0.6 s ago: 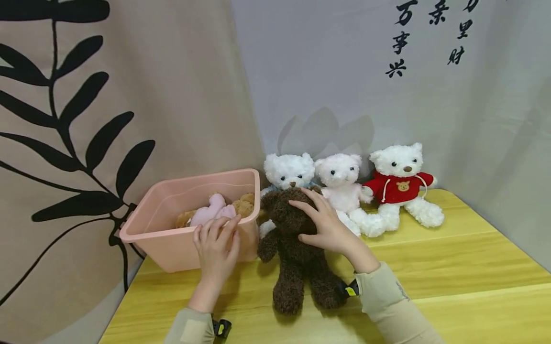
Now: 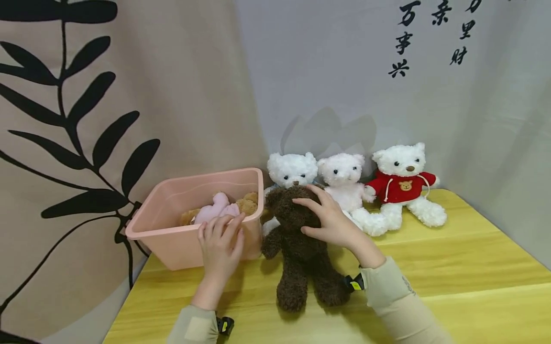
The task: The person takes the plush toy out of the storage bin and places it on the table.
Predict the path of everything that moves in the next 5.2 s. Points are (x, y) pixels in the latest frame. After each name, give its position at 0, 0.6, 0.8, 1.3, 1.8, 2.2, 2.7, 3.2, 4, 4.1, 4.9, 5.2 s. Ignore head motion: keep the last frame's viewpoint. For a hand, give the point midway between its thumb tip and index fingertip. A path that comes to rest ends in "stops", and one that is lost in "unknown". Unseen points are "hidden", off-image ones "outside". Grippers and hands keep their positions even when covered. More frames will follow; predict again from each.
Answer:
dark brown teddy bear: (302, 248) (276, 238) stops
tan teddy bear in pink hoodie: (221, 210) (221, 210) (221, 210) (221, 210) (221, 210) (221, 210) (215, 209) (217, 210) (204, 208) (203, 207) (230, 198) (228, 199)
left hand: (237, 222) (232, 220) (219, 222) (214, 223) stops
right hand: (291, 214) (233, 172) (221, 175) (217, 160) unknown

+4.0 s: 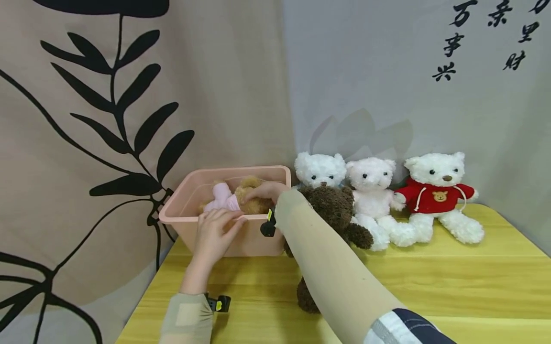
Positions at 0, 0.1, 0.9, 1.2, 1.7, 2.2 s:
tan teddy bear in pink hoodie: (231, 201) (230, 199) (257, 193) (256, 195) (257, 194) (259, 187)
right hand: (242, 197) (242, 188) (257, 154) (250, 170) (264, 188) (264, 173)

